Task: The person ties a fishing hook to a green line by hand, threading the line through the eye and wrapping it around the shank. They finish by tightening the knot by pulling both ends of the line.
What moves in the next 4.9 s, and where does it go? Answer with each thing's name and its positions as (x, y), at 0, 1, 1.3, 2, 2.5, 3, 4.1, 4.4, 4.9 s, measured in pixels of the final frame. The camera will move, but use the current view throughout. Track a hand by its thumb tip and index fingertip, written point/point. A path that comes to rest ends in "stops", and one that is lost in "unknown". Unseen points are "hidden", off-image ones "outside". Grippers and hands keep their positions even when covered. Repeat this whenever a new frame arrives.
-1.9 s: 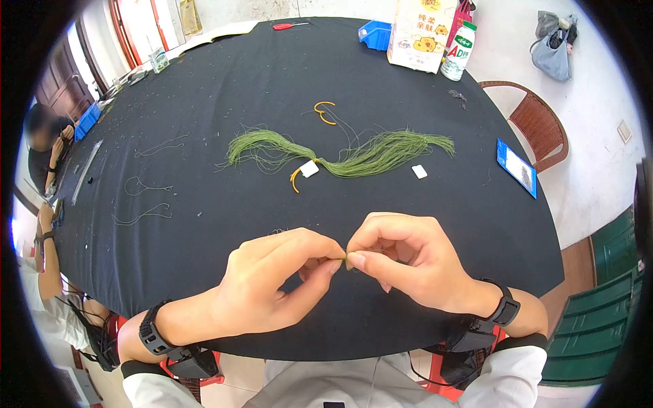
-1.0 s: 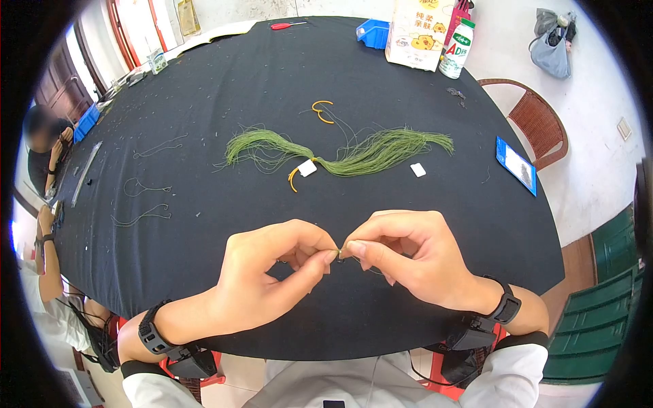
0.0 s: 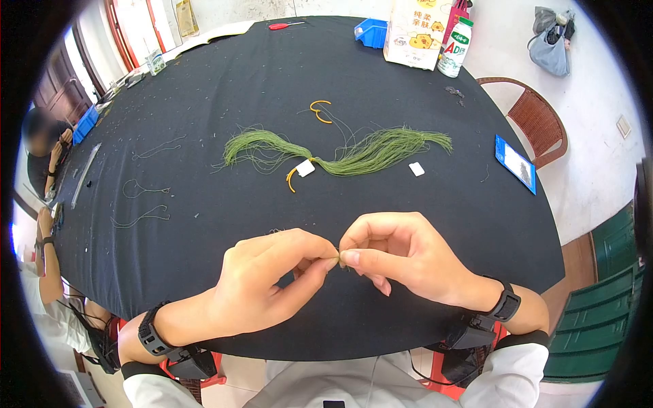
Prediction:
small metal fishing hook: (339, 259) (337, 252) (332, 246) (335, 252) (331, 243) (336, 250) (341, 260) (345, 270) (340, 262)
single green fishing line: (344, 264) (355, 254) (336, 254) (332, 254) (329, 259) (342, 237) (348, 243) (344, 251) (334, 267)
left hand: (322, 264)/(329, 255) (322, 253)/(329, 250) (320, 240)/(326, 242) (317, 253)/(325, 245) (312, 247)/(319, 237) (316, 252)/(325, 245) (318, 261)/(328, 253) (319, 270)/(329, 262) (318, 262)/(328, 256)
right hand: (347, 258)/(342, 263) (351, 237)/(344, 242) (342, 246)/(336, 250) (326, 269)/(319, 286) (338, 282)/(336, 279) (361, 259)/(349, 255) (370, 228)/(358, 222) (357, 240)/(351, 235) (333, 280)/(319, 285)

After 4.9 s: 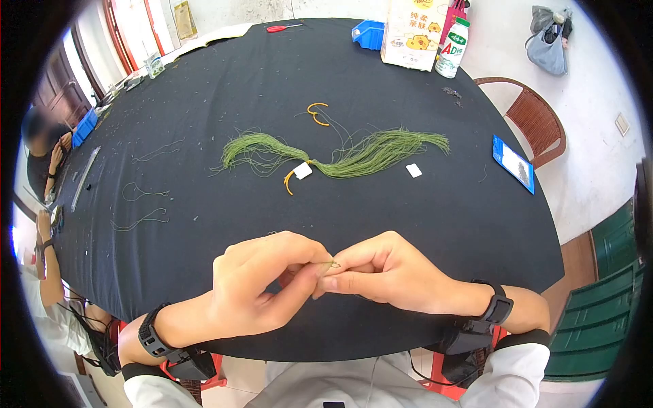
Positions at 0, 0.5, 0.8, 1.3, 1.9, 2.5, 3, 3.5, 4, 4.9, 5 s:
small metal fishing hook: (336, 264) (335, 254) (339, 270) (344, 281) (339, 282) (334, 259) (341, 273) (328, 245) (338, 205) (342, 204) (346, 200)
single green fishing line: (330, 268) (345, 259) (347, 243) (342, 251) (335, 277) (345, 260) (343, 246) (337, 251) (359, 226) (367, 215) (366, 215)
left hand: (314, 264)/(323, 258) (311, 260)/(324, 253) (313, 268)/(327, 260) (316, 280)/(332, 273) (311, 278)/(321, 279) (309, 261)/(320, 254) (315, 271)/(326, 265) (302, 242)/(309, 238) (323, 207)/(323, 206) (318, 218)/(319, 219) (318, 216)/(319, 214)
right hand: (329, 282)/(315, 286) (341, 303)/(331, 293) (365, 276)/(353, 259) (359, 248)/(353, 239) (336, 271)/(324, 268) (338, 301)/(326, 295) (365, 256)/(362, 242) (366, 254)/(356, 258) (371, 205)/(362, 214) (380, 190)/(374, 197) (384, 184)/(377, 194)

